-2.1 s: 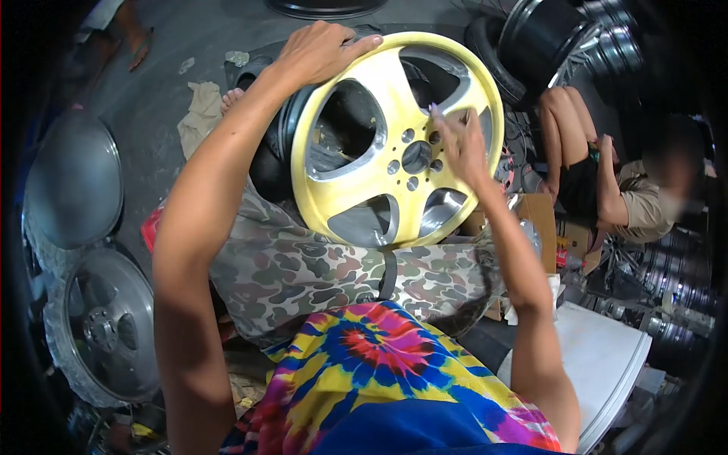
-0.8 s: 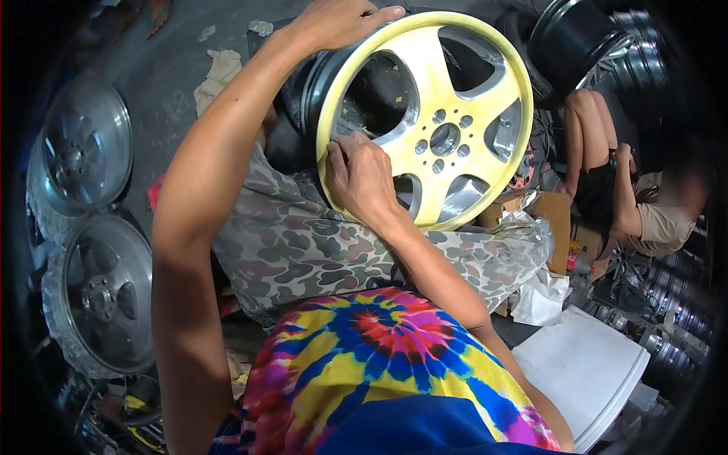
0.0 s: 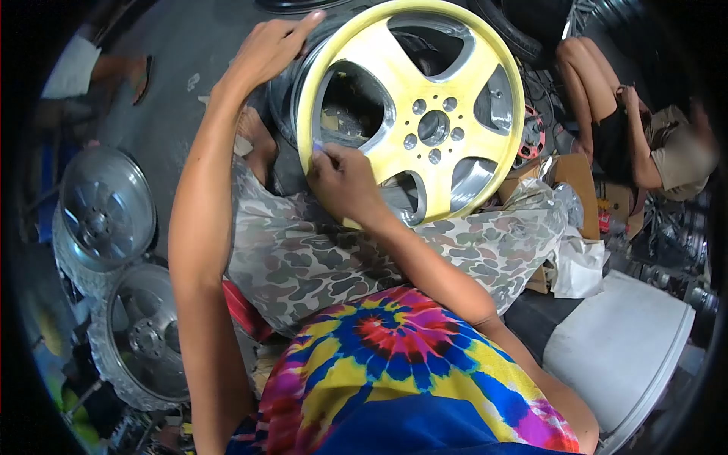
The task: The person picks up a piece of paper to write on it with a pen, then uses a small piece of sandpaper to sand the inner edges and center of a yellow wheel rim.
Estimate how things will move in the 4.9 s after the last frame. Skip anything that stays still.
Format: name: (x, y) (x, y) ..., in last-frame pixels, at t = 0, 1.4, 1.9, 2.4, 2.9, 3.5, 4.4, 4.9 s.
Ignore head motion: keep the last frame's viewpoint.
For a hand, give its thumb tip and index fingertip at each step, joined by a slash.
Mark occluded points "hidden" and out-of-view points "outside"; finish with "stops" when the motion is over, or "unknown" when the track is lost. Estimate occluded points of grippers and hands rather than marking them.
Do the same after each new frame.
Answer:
yellow five-spoke wheel rim: (416, 116) (423, 118) (421, 116) (414, 118) (407, 120) (402, 122) (390, 127) (396, 124)
small purple sandpaper piece: (317, 148) hidden hidden (352, 163) (338, 161) (352, 159) (332, 165) (374, 143)
left hand: (324, 21)/(292, 50) (315, 11)/(288, 49) (321, 11)/(294, 48) (309, 17)/(282, 55) (315, 40)/(284, 69) (312, 44)/(291, 63) (307, 32)/(287, 59) (291, 43)/(269, 77)
right hand: (316, 151)/(319, 162) (322, 135)/(329, 140) (324, 160)/(333, 162) (361, 172)/(362, 166) (347, 169)/(351, 164) (360, 171)/(357, 159) (341, 183)/(332, 161) (384, 163)/(379, 139)

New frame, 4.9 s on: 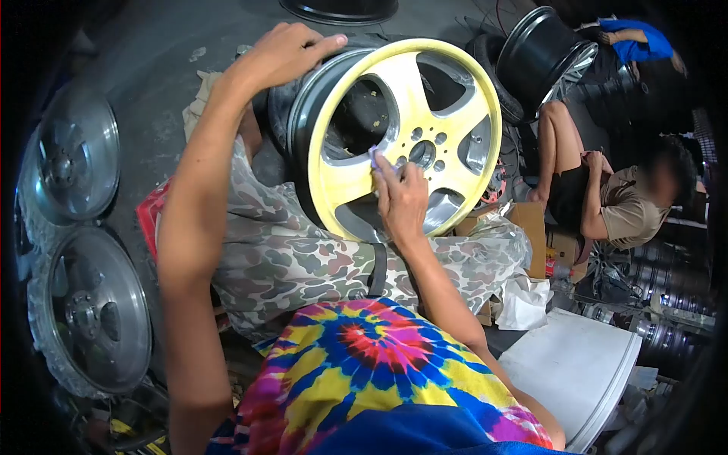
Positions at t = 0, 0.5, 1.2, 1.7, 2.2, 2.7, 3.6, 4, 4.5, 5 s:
small purple sandpaper piece: (374, 156) (338, 160) (391, 129) (395, 130) (417, 156) (409, 133) (406, 99) (398, 81) (407, 130) (393, 103)
left hand: (346, 43)/(306, 65) (350, 41)/(319, 55) (333, 48)/(303, 65) (346, 59)/(315, 76) (345, 54)/(308, 74) (339, 56)/(303, 77) (348, 44)/(312, 66) (351, 43)/(320, 59) (346, 45)/(318, 59) (361, 51)/(334, 53)
right hand: (378, 176)/(380, 154) (339, 182)/(338, 159) (401, 148)/(393, 126) (399, 150)/(392, 127) (434, 151)/(415, 148) (395, 129)/(408, 140) (386, 95)/(400, 103) (379, 88)/(398, 82) (390, 126)/(411, 132) (383, 106)/(402, 106)

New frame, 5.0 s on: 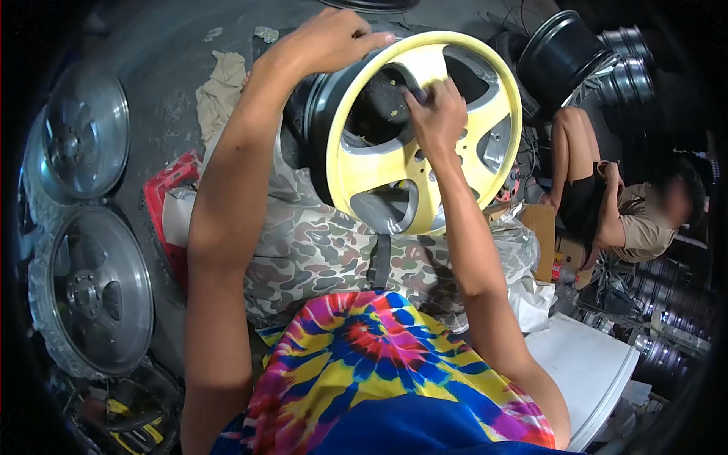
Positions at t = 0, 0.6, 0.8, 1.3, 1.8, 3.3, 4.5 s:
small purple sandpaper piece: (419, 96) (435, 102) (435, 95) (423, 81) (448, 145) (365, 152) (487, 143)
left hand: (392, 40)/(363, 40) (380, 45)/(348, 50) (388, 44)/(358, 46) (388, 51)/(355, 56) (385, 46)/(345, 52) (375, 51)/(334, 58) (352, 123)/(330, 147)
right hand: (409, 97)/(428, 99) (411, 100)/(438, 110) (415, 94)/(443, 106) (407, 82)/(437, 89) (429, 141)/(440, 145) (369, 164)/(367, 153) (482, 140)/(477, 139)

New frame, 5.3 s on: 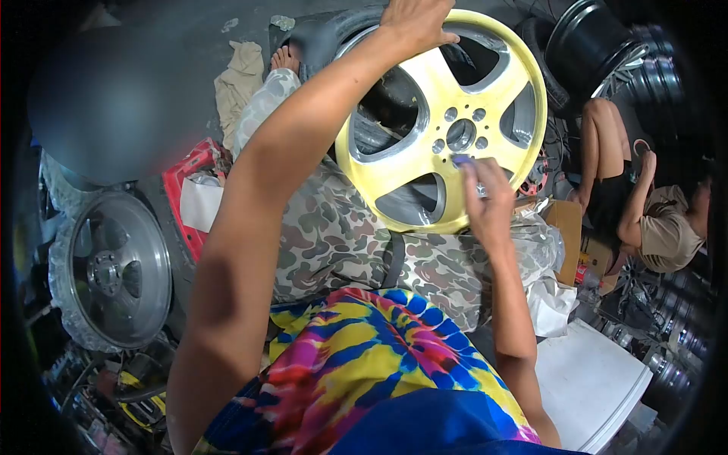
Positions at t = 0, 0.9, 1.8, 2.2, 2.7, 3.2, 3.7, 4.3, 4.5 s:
small purple sandpaper piece: (461, 160) (393, 162) (393, 156) (395, 154) (357, 160) (374, 164) (354, 152) (378, 159) (362, 163)
left hand: (455, 32)/(442, 13) (439, 39)/(437, 27) (442, 33)/(443, 24) (443, 34)/(441, 23) (442, 34)/(437, 25) (438, 28)/(434, 20) (431, 23)/(430, 17) stops
right hand: (467, 169)/(466, 160) (400, 172)/(393, 157) (413, 166)/(396, 156) (413, 161)/(399, 154) (369, 166)/(361, 158) (385, 163)/(393, 165) (363, 167)/(365, 164) (393, 177)/(382, 159) (378, 185)/(369, 161)

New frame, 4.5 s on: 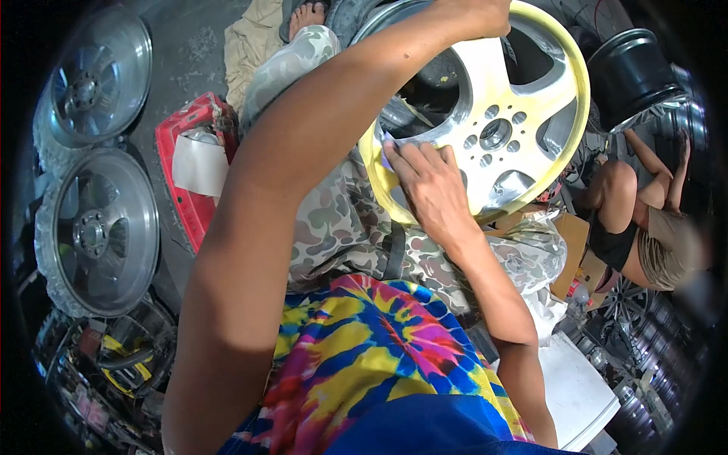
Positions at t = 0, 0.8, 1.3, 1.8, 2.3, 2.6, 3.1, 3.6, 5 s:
small purple sandpaper piece: (388, 148) (449, 128) (393, 147) (439, 129) (487, 136) (468, 127) (466, 125) (465, 57) (467, 134)
left hand: (494, 10)/(491, 5) (495, 10)/(492, 6) (493, 9)/(486, 1) (494, 11)/(484, 2) (511, 18)/outside (514, 18)/outside (525, 19)/outside outside outside/(506, 9)
right hand: (403, 176)/(396, 147) (460, 147)/(457, 123) (395, 173)/(394, 144) (436, 158)/(440, 129) (500, 140)/(488, 133) (463, 120)/(467, 136) (463, 118)/(468, 140) (452, 52)/(475, 57) (448, 125)/(461, 146)

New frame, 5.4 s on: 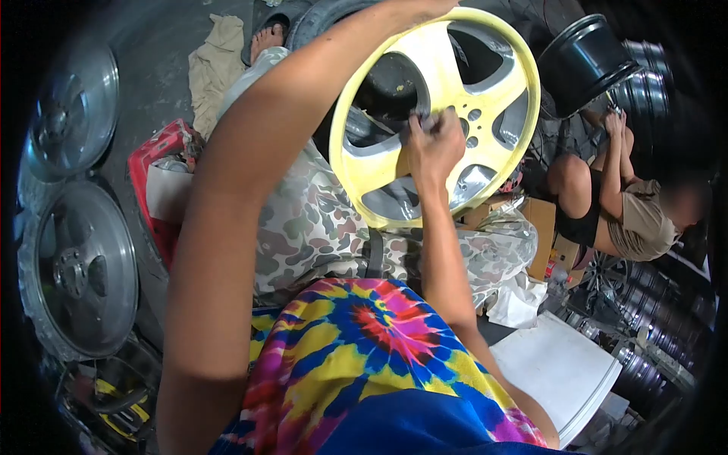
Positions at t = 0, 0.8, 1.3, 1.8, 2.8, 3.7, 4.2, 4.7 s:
yellow five-spoke wheel rim: (437, 121) (438, 118) (437, 118) (436, 119) (458, 132) (455, 139) (430, 118) (444, 119)
small purple sandpaper piece: (425, 121) (422, 130) (442, 101) (418, 113) (498, 185) (508, 181) (464, 182) (456, 192)
left hand: outside/(450, 17) outside/(446, 8) outside/(453, 12) outside/(448, 13) (439, 169)/(428, 120) (498, 22)/(477, 16) (394, 40)/(354, 39) (389, 69)/(343, 84)
right hand: (414, 120)/(430, 130) (410, 126)/(427, 153) (423, 102)/(456, 114) (410, 112)/(431, 128) (499, 189)/(502, 184) (505, 186)/(506, 180) (468, 182)/(467, 185) (457, 192)/(453, 199)

